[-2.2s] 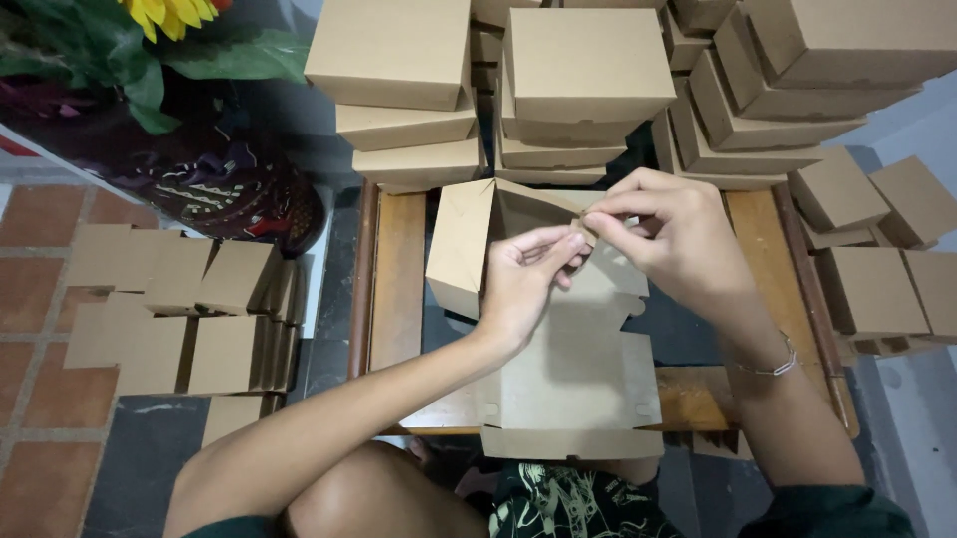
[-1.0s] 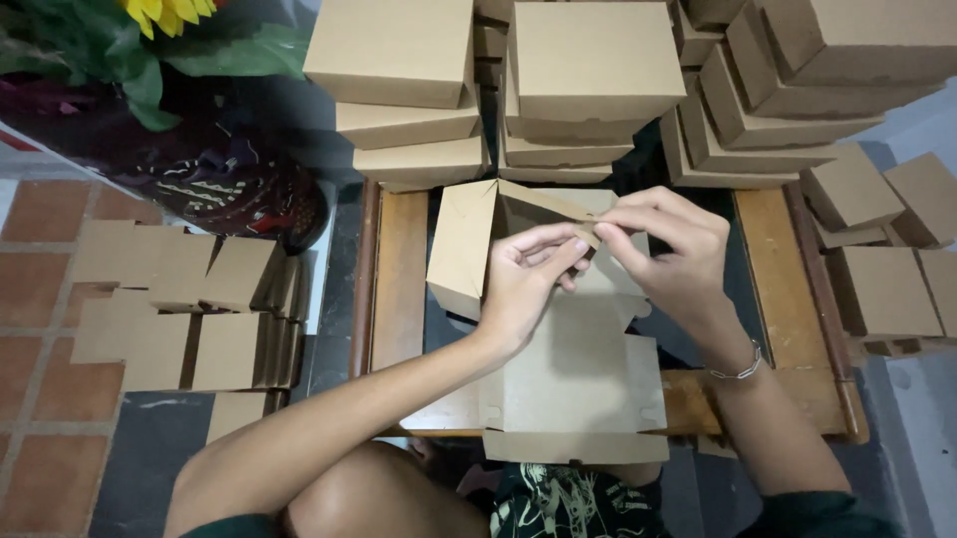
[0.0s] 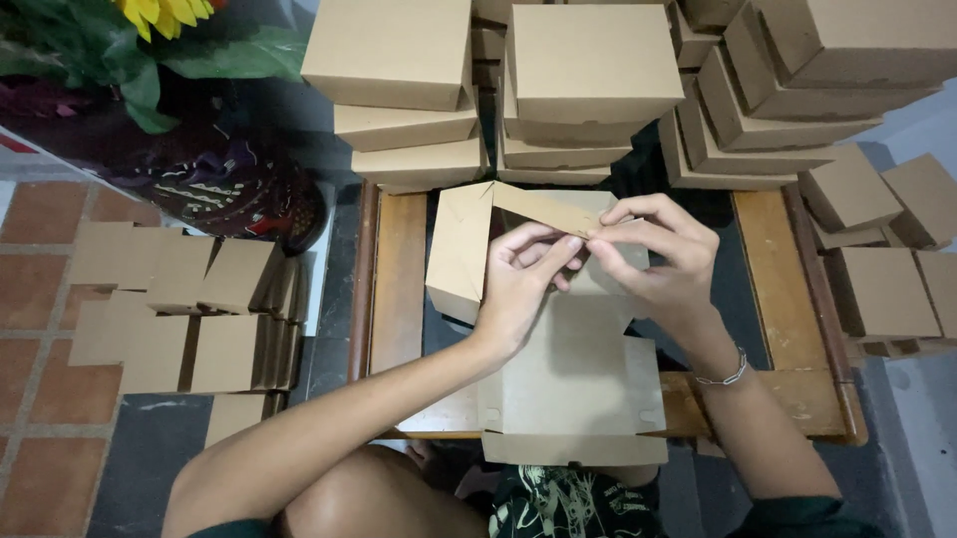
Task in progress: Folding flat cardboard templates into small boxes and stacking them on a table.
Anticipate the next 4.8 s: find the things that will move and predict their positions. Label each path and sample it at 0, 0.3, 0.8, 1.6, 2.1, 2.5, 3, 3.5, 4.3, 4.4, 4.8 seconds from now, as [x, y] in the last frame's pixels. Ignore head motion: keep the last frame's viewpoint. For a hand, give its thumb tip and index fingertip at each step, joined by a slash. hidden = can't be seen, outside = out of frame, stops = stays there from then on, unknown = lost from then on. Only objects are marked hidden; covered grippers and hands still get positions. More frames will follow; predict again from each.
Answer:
brown cardboard box: [501, 250] [524, 262] [539, 280] [543, 283] [543, 285] [536, 267] [559, 280] [550, 284] [558, 283] [559, 284] [556, 269]
left hand: [579, 240]/[577, 226] [611, 281]/[598, 219] [551, 370]/[603, 326] [609, 346]/[612, 352] [604, 361]/[628, 346] [664, 394]/[653, 336] [554, 392]/[578, 245] [547, 369]/[564, 227] [555, 390]/[571, 231] [550, 385]/[570, 230] [553, 347]/[542, 204]
right hand: [591, 232]/[592, 233] [629, 202]/[628, 199] [587, 235]/[577, 231] [577, 230]/[590, 242] [572, 229]/[583, 234] [578, 252]/[583, 233] [613, 345]/[612, 331] [600, 335]/[602, 317] [574, 229]/[569, 216] [566, 232]/[563, 207] [632, 247]/[615, 237]

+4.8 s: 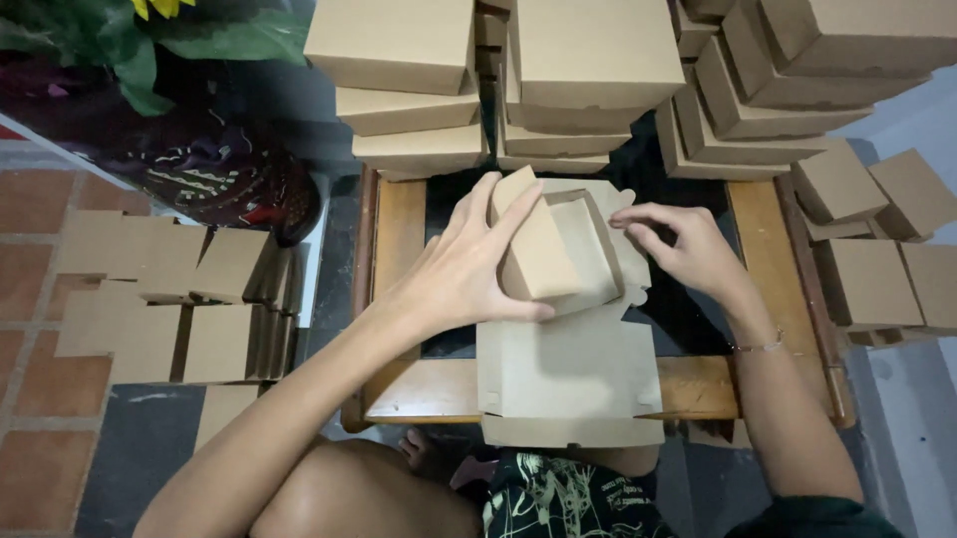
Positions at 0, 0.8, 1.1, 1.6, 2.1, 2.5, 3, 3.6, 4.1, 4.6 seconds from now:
brown cardboard box: [553, 247] [588, 245] [586, 252] [583, 255] [590, 255] [594, 254] [572, 282] [577, 284] [574, 307] [582, 340]
left hand: [550, 323]/[540, 183] [578, 292]/[566, 186] [589, 307]/[591, 217] [595, 301]/[590, 240] [603, 306]/[594, 243] [607, 314]/[600, 242] [556, 220]/[554, 211] [563, 224]/[558, 216] [572, 240]/[577, 203] [580, 243]/[580, 241]
right hand: [627, 229]/[609, 220] [644, 302]/[610, 194] [638, 336]/[611, 190] [618, 346]/[591, 209] [626, 354]/[612, 218] [631, 350]/[626, 212] [599, 381]/[593, 234] [607, 379]/[599, 231] [661, 225]/[617, 183] [597, 283]/[597, 226]

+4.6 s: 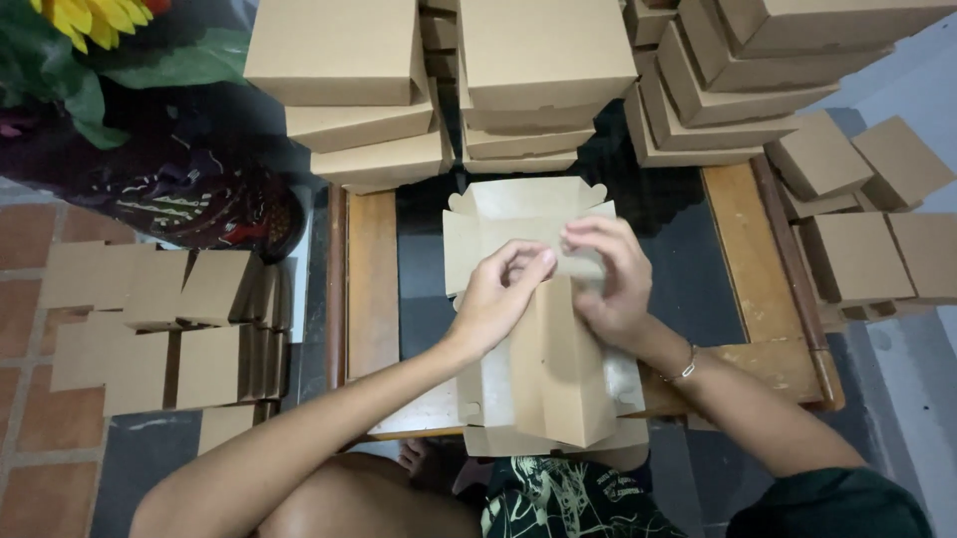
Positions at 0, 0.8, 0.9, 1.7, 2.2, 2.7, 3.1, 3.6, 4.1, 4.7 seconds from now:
brown cardboard box: [558, 356] [598, 360] [597, 358] [555, 244] [545, 236] [555, 209] [552, 239] [560, 232] [558, 243] [582, 220]
left hand: [550, 255]/[553, 251] [588, 395]/[601, 252] [585, 399]/[604, 252] [542, 295]/[525, 183] [530, 249]/[497, 191] [539, 260]/[515, 204] [536, 271]/[537, 203] [550, 281]/[530, 221] [542, 281]/[529, 229] [548, 259]/[507, 165]
right hand: [568, 298]/[567, 236] [578, 221]/[577, 202] [567, 229]/[566, 208] [613, 237]/[613, 166] [582, 245]/[605, 168] [601, 213]/[618, 156] [562, 272]/[600, 196] [577, 250]/[617, 174] [553, 264]/[579, 204] [606, 251]/[686, 170]

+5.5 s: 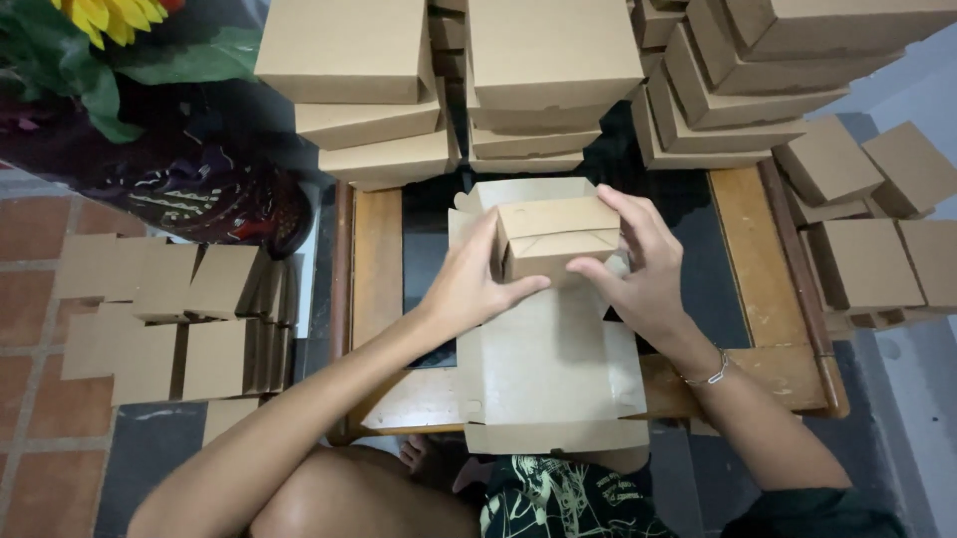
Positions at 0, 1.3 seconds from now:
left hand: [554, 288]/[523, 205] [555, 303]/[486, 167]
right hand: [569, 260]/[612, 186] [583, 240]/[638, 203]

